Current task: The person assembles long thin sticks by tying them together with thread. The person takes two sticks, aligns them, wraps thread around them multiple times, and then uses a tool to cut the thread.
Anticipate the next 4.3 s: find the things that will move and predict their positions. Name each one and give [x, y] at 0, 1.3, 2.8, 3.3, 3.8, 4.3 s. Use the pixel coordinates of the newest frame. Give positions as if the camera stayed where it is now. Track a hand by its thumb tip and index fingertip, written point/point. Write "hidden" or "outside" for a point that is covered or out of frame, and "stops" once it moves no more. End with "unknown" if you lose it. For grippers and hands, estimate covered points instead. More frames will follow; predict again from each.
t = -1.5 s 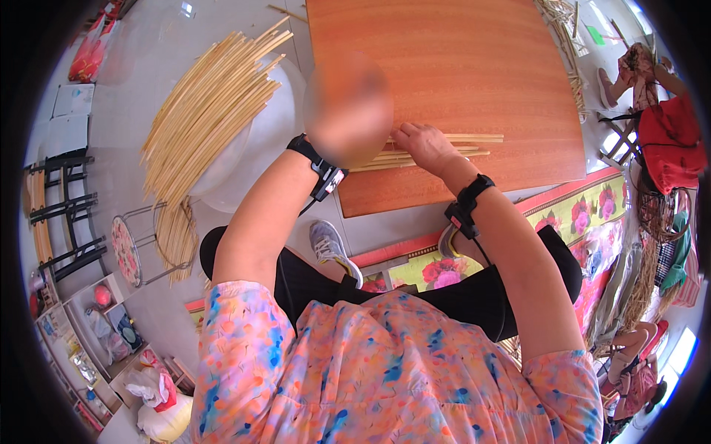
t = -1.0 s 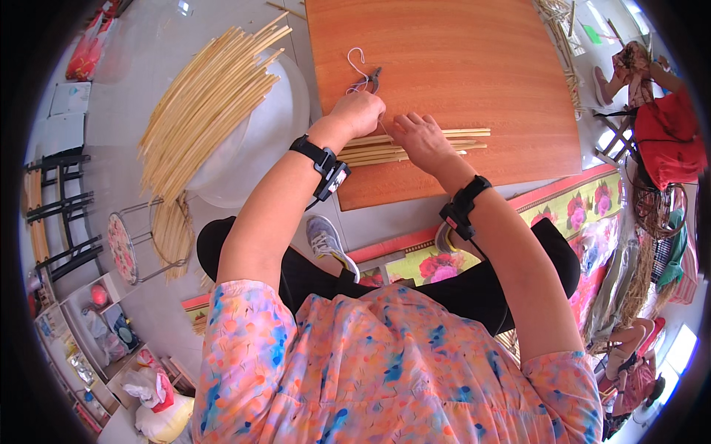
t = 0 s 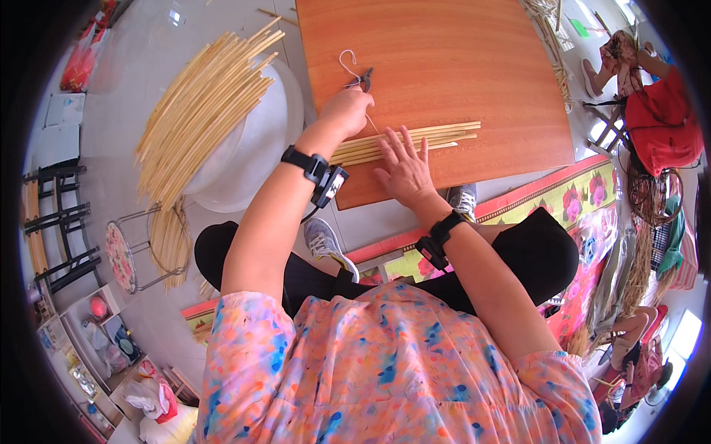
left hand: [359, 110]/[367, 106] [393, 185]/[389, 141] [388, 182]/[379, 141] [172, 151]/[168, 135] [178, 197]/[185, 198] [179, 185]/[183, 189]
right hand: [380, 168]/[383, 137] [411, 164]/[428, 135] [397, 163]/[412, 130] [419, 133]/[429, 101] [425, 147]/[430, 117] [410, 159]/[415, 136]

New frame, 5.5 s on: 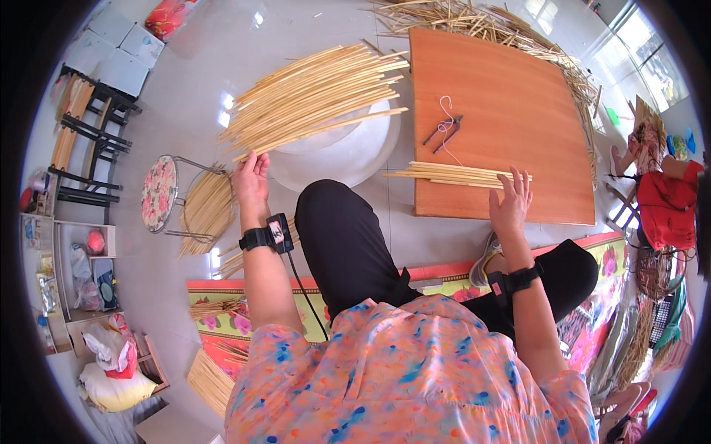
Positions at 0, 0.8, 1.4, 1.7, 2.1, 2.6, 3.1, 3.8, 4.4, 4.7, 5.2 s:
pair of long thin sticks: [320, 129] [462, 173] [460, 149] [454, 137] [455, 142] [460, 150] [464, 155] [463, 159] [484, 151] [506, 162] [499, 165]
left hand: [252, 150]/[252, 149] [375, 132]/[376, 123] [373, 121]/[378, 117] [339, 122]/[343, 119] [377, 128]/[380, 126] [401, 136]/[404, 138] [412, 141]/[413, 143] [413, 147]/[413, 149] [443, 129]/[445, 129] [457, 126]/[459, 125] [446, 130]/[450, 129]
right hand: [493, 191]/[500, 174] [477, 181]/[469, 178] [540, 156]/[533, 144] [606, 152]/[598, 139] [584, 141]/[578, 133] [553, 122]/[550, 118] [556, 122]/[553, 118] [564, 124]/[561, 118] [526, 142]/[523, 136] [510, 167]/[504, 166] [502, 169]/[500, 174]

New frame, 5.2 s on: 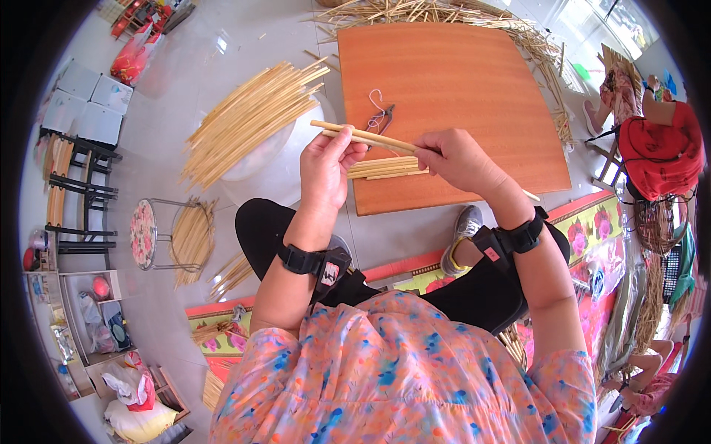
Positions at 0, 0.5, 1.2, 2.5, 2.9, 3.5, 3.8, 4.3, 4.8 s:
pair of long thin sticks: [413, 149] [468, 99] [489, 95] [436, 112] [442, 110] [444, 110] [442, 109] stops
white thread with needle: [377, 115] [377, 115] [372, 128] [416, 128] [427, 139] [431, 137] [430, 137] [424, 135] [425, 130]
left hand: [344, 129]/[352, 126] [366, 93]/[370, 95] [378, 101]/[377, 103] [412, 139]/[410, 141] [418, 149]/[421, 140] [420, 151]/[423, 141] [420, 150]/[423, 142] [415, 142]/[416, 139] [413, 138]/[416, 131]
right hand: [418, 152]/[420, 158] [471, 106]/[471, 115] [493, 99]/[492, 99] [439, 117]/[432, 125] [442, 110]/[432, 115] [444, 109]/[433, 115] [442, 110]/[431, 115] stops

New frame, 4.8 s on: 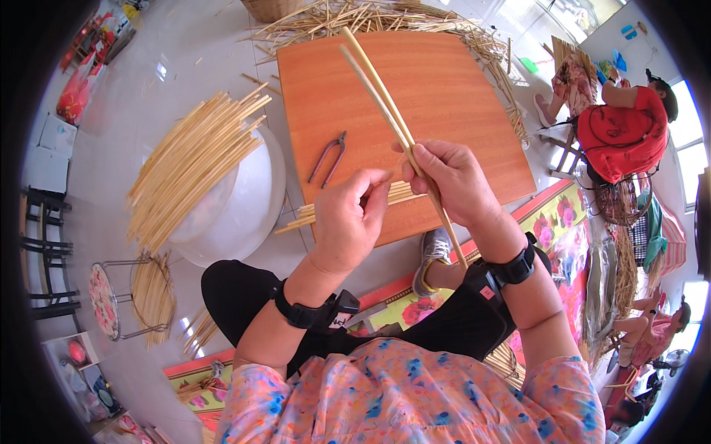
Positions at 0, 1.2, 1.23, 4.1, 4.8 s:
pair of long thin sticks: [410, 150] [407, 152] [407, 152] [392, 144] [418, 155]
white thread with needle: [397, 173] [395, 174] [396, 173] [334, 236] [392, 180]
left hand: [383, 183]/[385, 175] [386, 190]/[389, 190] [385, 190]/[389, 190] [245, 182]/[270, 171] [382, 194]/[383, 191]
right hand: [415, 146]/[393, 149] [414, 151]/[403, 163] [414, 151]/[403, 163] [404, 170]/[404, 175] [419, 152]/[404, 158]

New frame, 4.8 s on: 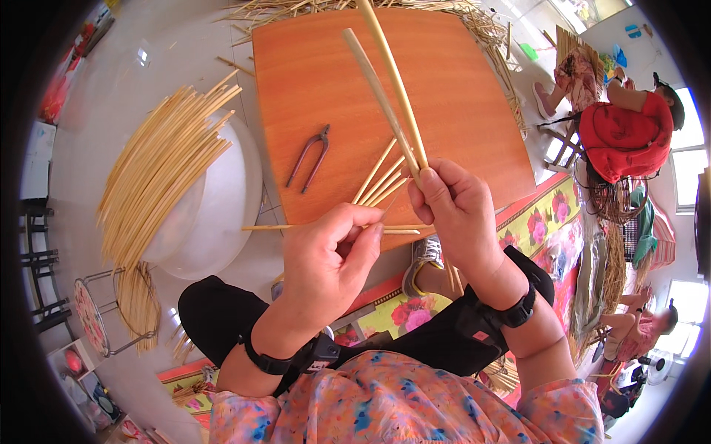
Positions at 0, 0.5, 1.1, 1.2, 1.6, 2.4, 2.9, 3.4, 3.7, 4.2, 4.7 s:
pair of long thin sticks: [420, 172] [415, 169] [416, 168] [416, 169] [413, 173] [403, 177] [386, 184] [384, 186] [381, 176] [367, 180] [385, 147]
mat of tied sticks: [372, 198] [372, 198] [372, 198] [372, 198] [372, 198] [372, 198] [372, 198] [372, 198] [372, 198] [372, 198] [339, 223]
white thread with needle: [388, 208] [385, 206] [386, 206] [385, 205] [386, 202] [380, 205] [371, 204] [361, 227] [371, 209] [363, 215] [361, 187]
left hand: [375, 227]/[376, 222] [370, 220]/[376, 214] [371, 218]/[378, 211] [372, 217]/[378, 208] [371, 213]/[377, 205] [371, 215]/[372, 214] [366, 207]/[368, 204] [366, 190]/[367, 197] [366, 186]/[370, 189] [358, 179]/[351, 174] [336, 232]/[319, 205]
right hand: [422, 170]/[402, 174] [417, 168]/[400, 179] [417, 168]/[405, 186] [416, 169]/[405, 188] [413, 174]/[403, 197] [408, 176]/[392, 193] [392, 187]/[380, 199] [383, 192]/[381, 173] [381, 189]/[385, 158] [375, 198]/[371, 169] [387, 160]/[388, 137]

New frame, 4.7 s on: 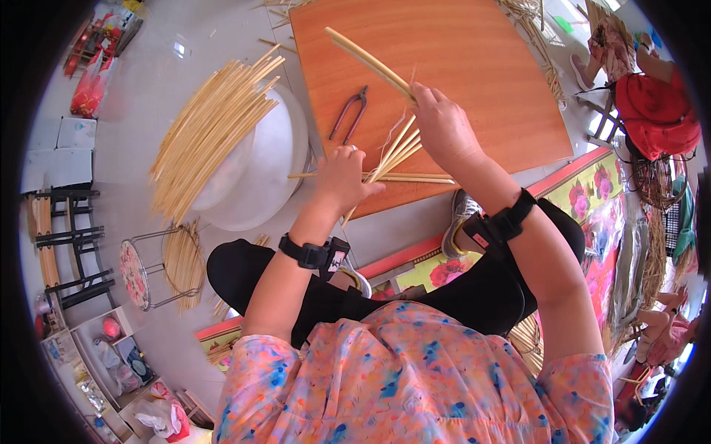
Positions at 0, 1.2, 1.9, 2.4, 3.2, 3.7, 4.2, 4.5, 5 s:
pair of long thin sticks: [411, 95] [396, 84] [389, 98] [384, 106] [388, 94] [386, 117] [391, 133] [391, 134] [388, 140]
mat of tied sticks: [378, 172] [385, 156] stops
white thread with needle: [392, 131] [388, 114] [382, 124] [381, 128] [374, 121] [364, 80] [350, 98] [355, 83] [362, 104]
left hand: [374, 180]/[359, 155] [358, 108]/[354, 105] [372, 79]/[366, 82] [370, 85]/[360, 92] [371, 72]/[365, 79] [336, 16]/[345, 21] [341, 45]/[347, 39] [365, 123]/[374, 124] [346, 86]/[349, 89]
right hand: [414, 106]/[413, 87] [405, 95]/[398, 85] [389, 108]/[385, 101] [391, 114]/[384, 107] [389, 101]/[386, 96] [389, 122]/[385, 118] [397, 135]/[391, 132] [399, 135]/[386, 128] [396, 140]/[389, 135]

